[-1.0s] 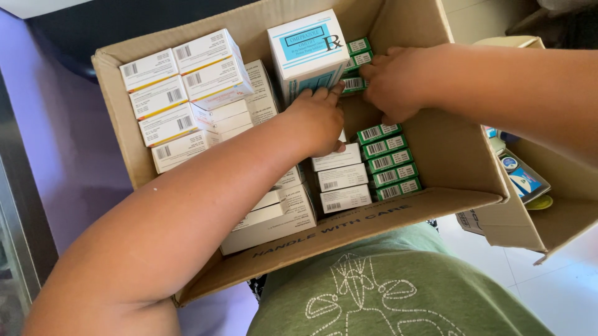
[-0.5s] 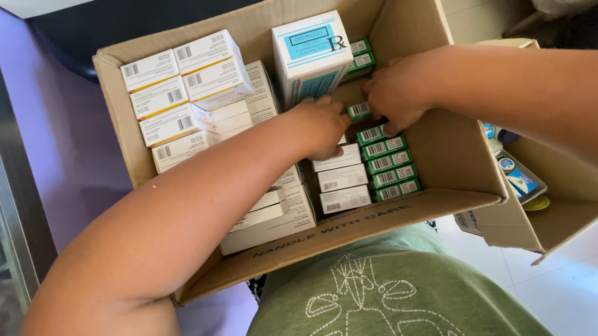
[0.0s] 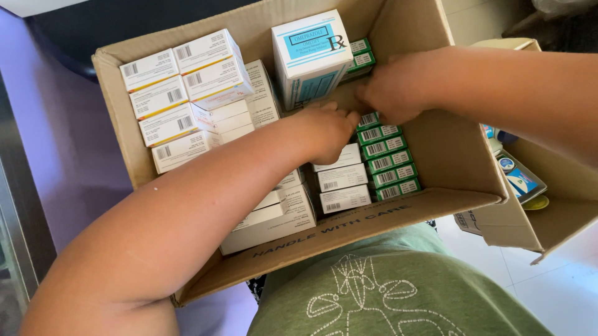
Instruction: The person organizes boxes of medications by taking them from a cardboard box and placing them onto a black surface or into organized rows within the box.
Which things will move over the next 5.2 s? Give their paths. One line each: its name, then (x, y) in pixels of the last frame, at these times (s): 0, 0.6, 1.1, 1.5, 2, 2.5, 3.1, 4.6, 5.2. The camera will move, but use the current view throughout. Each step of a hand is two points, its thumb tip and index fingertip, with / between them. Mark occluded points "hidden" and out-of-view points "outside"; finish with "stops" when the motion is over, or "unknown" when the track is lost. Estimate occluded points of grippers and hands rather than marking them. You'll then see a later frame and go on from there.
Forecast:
white and blue Rx medicine box: (312, 54) (298, 57) (299, 57) (303, 56) (300, 57) (312, 55) (294, 61) (298, 55) (290, 62)
small green medicine box: (362, 60) (353, 69) (353, 76) (355, 72) (366, 104) stops
small green medicine box: (359, 46) (359, 46) (359, 46) (359, 46) (359, 46) (359, 46) (340, 56) (356, 90) (362, 99)
left hand: (330, 144)/(350, 123) (328, 130)/(328, 115) (327, 128)/(340, 96) (327, 128)/(337, 104) (328, 133)/(344, 109) (330, 136)/(350, 112) (327, 127)/(328, 113) (335, 116)/(340, 113) (326, 67)/(330, 60)
right hand: (389, 126)/(372, 111) (386, 113)/(381, 91) (381, 113)/(375, 96) (375, 116)/(379, 96) (374, 122)/(385, 113) (369, 104)/(357, 91) (372, 91)/(359, 75) (362, 97)/(343, 85) (364, 96)/(349, 98)

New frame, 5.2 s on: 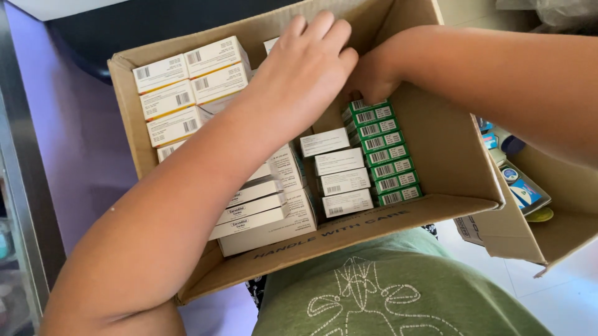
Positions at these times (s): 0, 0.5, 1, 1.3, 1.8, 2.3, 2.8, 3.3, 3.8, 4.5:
white and blue Rx medicine box: (299, 67) (312, 78) (319, 77) (320, 77) (321, 71) (324, 71) (323, 73) (314, 84) (312, 91) (304, 84)
small green medicine box: (368, 104) (343, 111) stops
left hand: (334, 73)/(338, 67) (310, 61)/(322, 40) (289, 74)/(302, 41) (277, 82)/(290, 41) (282, 94)/(288, 32) (281, 83)/(287, 45) (288, 80)/(292, 48) (281, 79)/(290, 71) (277, 93)/(277, 97) (261, 100)/(263, 106)
right hand: (370, 101)/(355, 102) (353, 102)/(345, 82) (351, 100)/(353, 65) (348, 123)/(346, 53) (340, 112)/(330, 33) (352, 101)/(351, 42) (361, 100)/(353, 37) (352, 107)/(335, 49) (339, 105)/(325, 73) (331, 110)/(317, 77)

